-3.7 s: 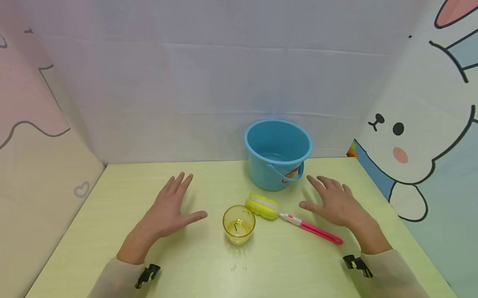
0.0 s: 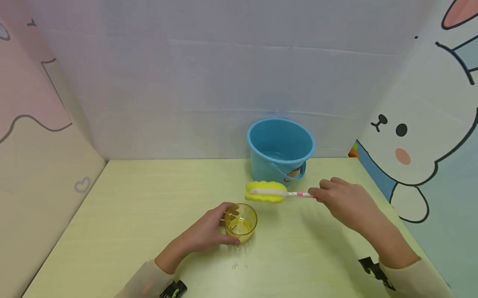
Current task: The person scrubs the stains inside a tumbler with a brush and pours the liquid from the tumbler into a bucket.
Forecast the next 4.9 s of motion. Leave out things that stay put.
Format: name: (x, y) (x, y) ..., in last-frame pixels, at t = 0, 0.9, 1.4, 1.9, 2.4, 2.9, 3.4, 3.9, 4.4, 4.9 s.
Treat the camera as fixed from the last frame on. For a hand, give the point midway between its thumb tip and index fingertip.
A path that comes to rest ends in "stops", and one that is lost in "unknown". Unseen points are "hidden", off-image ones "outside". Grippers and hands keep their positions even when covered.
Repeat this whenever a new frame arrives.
yellow sponge brush with pink handle: (301, 195) (289, 193) (280, 195) (270, 196) (264, 198) (259, 202) (253, 202) (254, 199) (254, 202) (256, 204)
right hand: (313, 200) (307, 190) (293, 189) (287, 191) (278, 194) (269, 195) (259, 195) (262, 193) (261, 194) (264, 199)

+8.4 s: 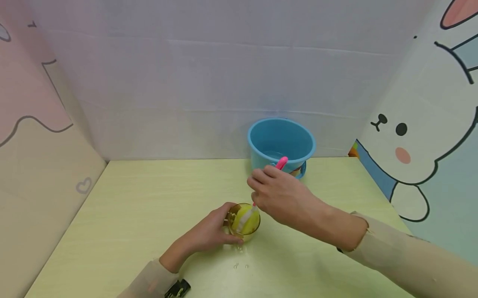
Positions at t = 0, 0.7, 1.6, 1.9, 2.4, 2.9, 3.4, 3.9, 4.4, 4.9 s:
yellow sponge brush with pink handle: (256, 203) (257, 205) (254, 197) (258, 193) (264, 192) (266, 195) (266, 197) (263, 197) (260, 196) (260, 192)
right hand: (265, 199) (264, 202) (265, 195) (268, 192) (274, 190) (276, 192) (273, 195) (269, 195) (267, 194) (268, 191)

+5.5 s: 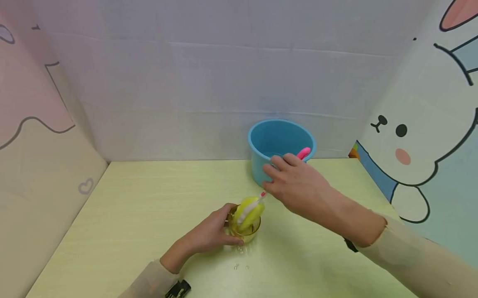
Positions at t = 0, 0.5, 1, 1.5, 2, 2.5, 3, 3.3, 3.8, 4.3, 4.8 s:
yellow sponge brush with pink handle: (266, 191) (270, 191) (273, 195) (268, 197) (264, 196) (261, 193) (262, 190) (264, 188) (272, 187) (282, 187) (290, 188)
right hand: (273, 189) (276, 190) (278, 192) (274, 195) (269, 195) (268, 192) (268, 189) (270, 188) (279, 186) (290, 185) (296, 188)

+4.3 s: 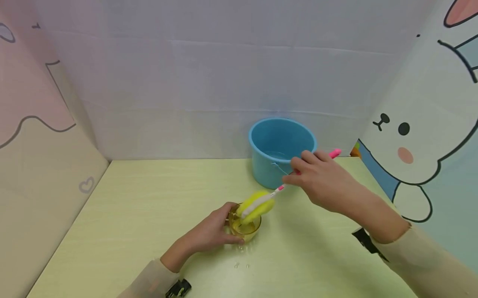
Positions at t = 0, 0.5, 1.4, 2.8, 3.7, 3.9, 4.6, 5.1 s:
yellow sponge brush with pink handle: (283, 186) (292, 187) (304, 190) (314, 194) (310, 201) (309, 203) (309, 209) (308, 209)
right hand: (291, 184) (298, 187) (311, 192) (319, 198) (315, 204) (315, 205) (313, 211) (312, 212)

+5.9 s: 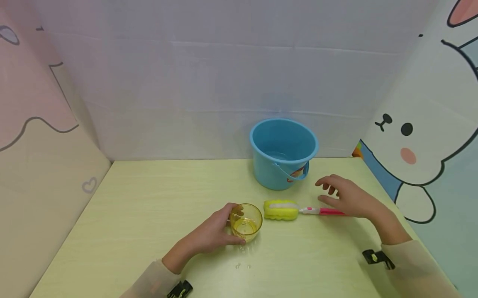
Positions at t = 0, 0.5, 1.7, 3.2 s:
right hand: (316, 193) (319, 168) (321, 131) (312, 134)

